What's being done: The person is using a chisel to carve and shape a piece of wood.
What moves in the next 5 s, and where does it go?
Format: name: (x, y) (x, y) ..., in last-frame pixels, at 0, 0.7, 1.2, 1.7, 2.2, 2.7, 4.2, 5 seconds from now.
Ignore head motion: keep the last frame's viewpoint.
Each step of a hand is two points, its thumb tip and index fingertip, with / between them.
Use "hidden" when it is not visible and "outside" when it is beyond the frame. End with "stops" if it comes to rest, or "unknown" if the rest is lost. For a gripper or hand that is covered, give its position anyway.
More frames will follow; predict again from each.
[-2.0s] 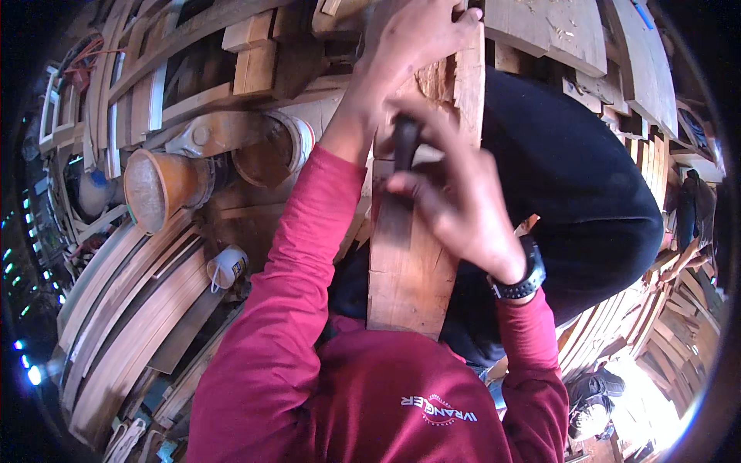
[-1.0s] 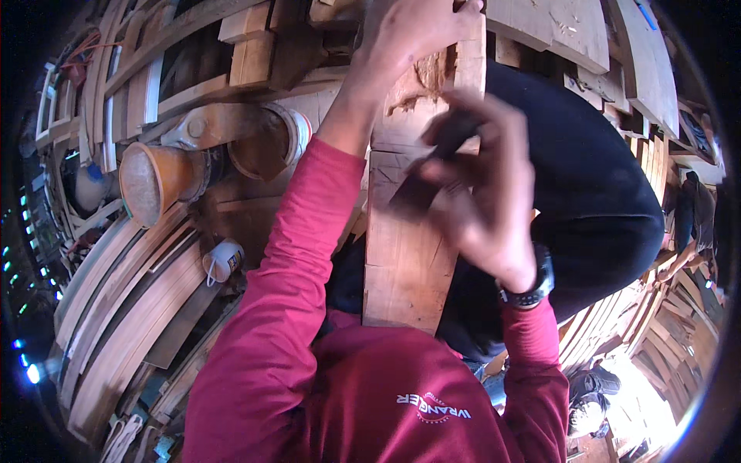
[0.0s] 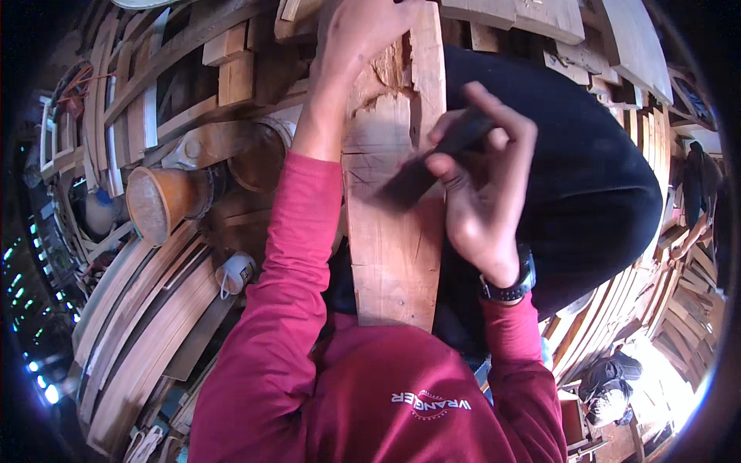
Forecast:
wide chisel with dark handle: (433, 164) (428, 169) (389, 197) (410, 179) (391, 196) (399, 187) (474, 151) (463, 172)
left hand: outside outside outside/(378, 0) outside/(374, 1) outside outside/(375, 1) outside outside
right hand: (431, 157)/(468, 89) (433, 161)/(456, 99) (398, 187)/(387, 130) (413, 172)/(425, 109) (389, 195)/(391, 139) (403, 179)/(406, 121) (474, 130)/(530, 72) (481, 142)/(536, 81)

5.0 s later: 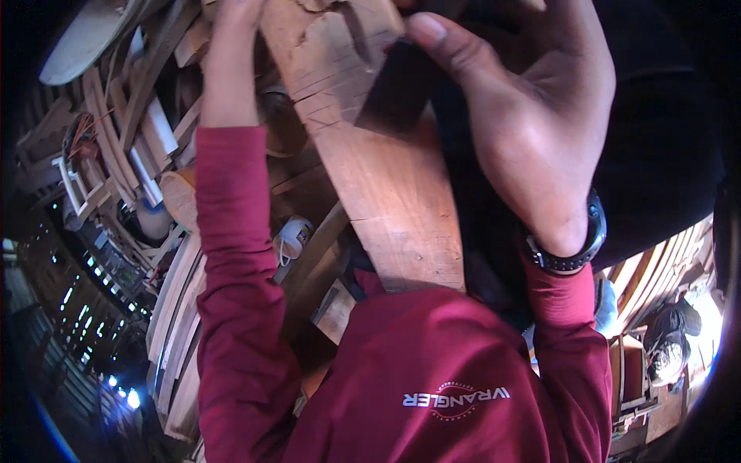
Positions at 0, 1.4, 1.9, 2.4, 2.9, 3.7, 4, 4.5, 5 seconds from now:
wide chisel with dark handle: (411, 64) (430, 59) (392, 65) (380, 60) (388, 85) (382, 62) (379, 54) (384, 73) (392, 123)
right hand: (420, 9)/outside (433, 29)/outside (362, 38)/outside (347, 30)/outside (349, 37)/outside (352, 16)/outside (351, 7)/outside (355, 56)/outside (389, 107)/(353, 41)

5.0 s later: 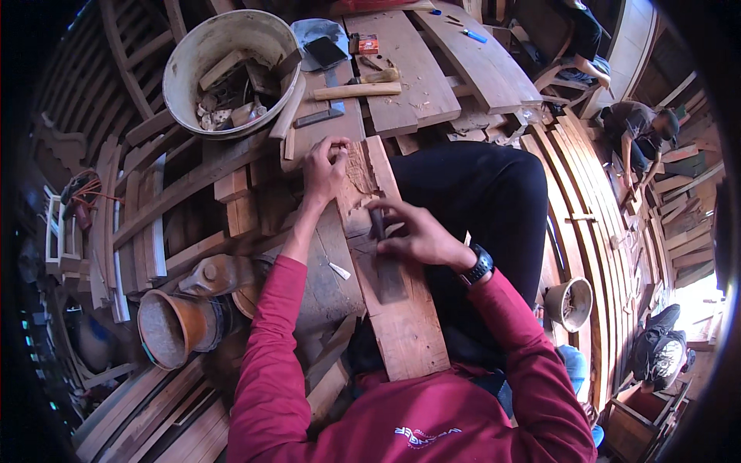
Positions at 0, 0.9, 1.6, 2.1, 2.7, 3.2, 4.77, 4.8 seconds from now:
wide chisel with dark handle: (384, 255) (381, 268) (386, 265) (389, 246) (394, 235) (386, 253) (387, 232) (387, 242)
right hand: (382, 246)/(367, 208) (379, 262)/(359, 222) (390, 257)/(365, 213) (385, 225)/(391, 212) (389, 215)/(398, 209) (377, 240)/(385, 220) (377, 217)/(379, 201) (377, 221)/(377, 204)

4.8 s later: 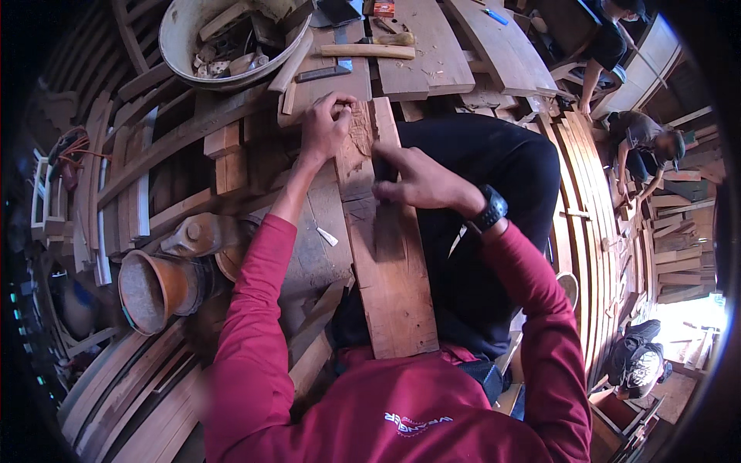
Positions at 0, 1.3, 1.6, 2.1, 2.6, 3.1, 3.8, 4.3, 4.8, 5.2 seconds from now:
wide chisel with dark handle: (387, 208) (386, 199) (388, 196) (389, 215) (385, 205) (387, 216) (392, 211) (386, 220) (389, 209) (390, 192)
right hand: (378, 184)/(380, 166) (377, 181)/(380, 164) (376, 177)/(386, 163) (377, 191)/(385, 181) (374, 182)/(387, 177) (379, 194)/(387, 187) (383, 195)/(392, 185) (371, 203)/(383, 193) (379, 189)/(387, 182) (384, 178)/(390, 170)

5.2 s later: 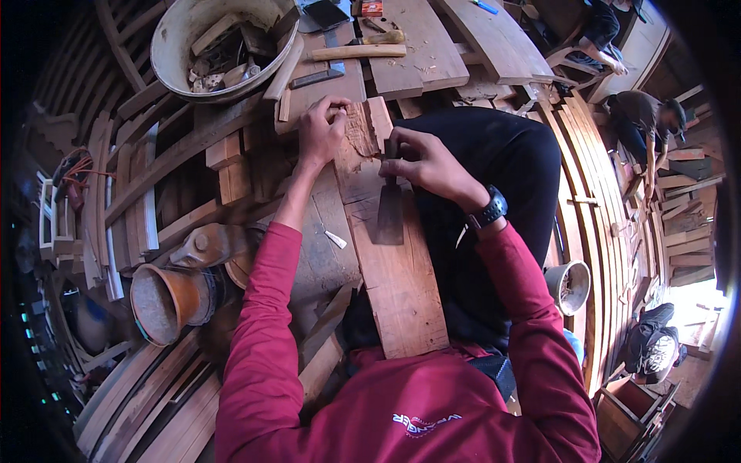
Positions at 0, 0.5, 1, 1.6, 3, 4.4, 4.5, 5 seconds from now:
wide chisel with dark handle: (390, 193) (388, 221) (395, 184) (393, 188) (390, 191) (386, 224) (390, 250) (388, 195)
left hand: (340, 110)/(344, 103) (339, 111)/(343, 104) (341, 109)/(345, 103) (340, 111)/(344, 104) (340, 110)/(343, 103) (405, 127)/(393, 98) (403, 129)/(391, 101) (401, 129)/(395, 110)
right hand: (383, 179)/(389, 171) (375, 197)/(378, 187) (383, 167)/(389, 146) (386, 171)/(388, 147) (383, 171)/(390, 160) (376, 199)/(378, 184) (383, 221)/(384, 209) (382, 178)/(385, 158)

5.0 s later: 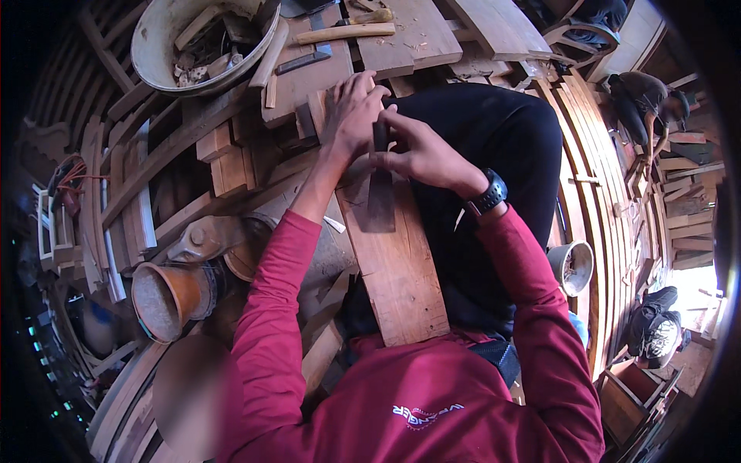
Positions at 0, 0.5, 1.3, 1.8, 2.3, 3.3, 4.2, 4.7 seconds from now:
wide chisel with dark handle: (381, 178) (378, 209) (383, 201) (385, 190) (388, 234) (388, 219) (379, 195) (382, 213)
right hand: (373, 161)/(376, 140) (368, 193)/(370, 173) (375, 182)/(381, 171) (378, 171)/(381, 167) (376, 177)/(370, 175) (385, 186)/(381, 173) (370, 177)/(372, 158) (375, 192)/(376, 173)

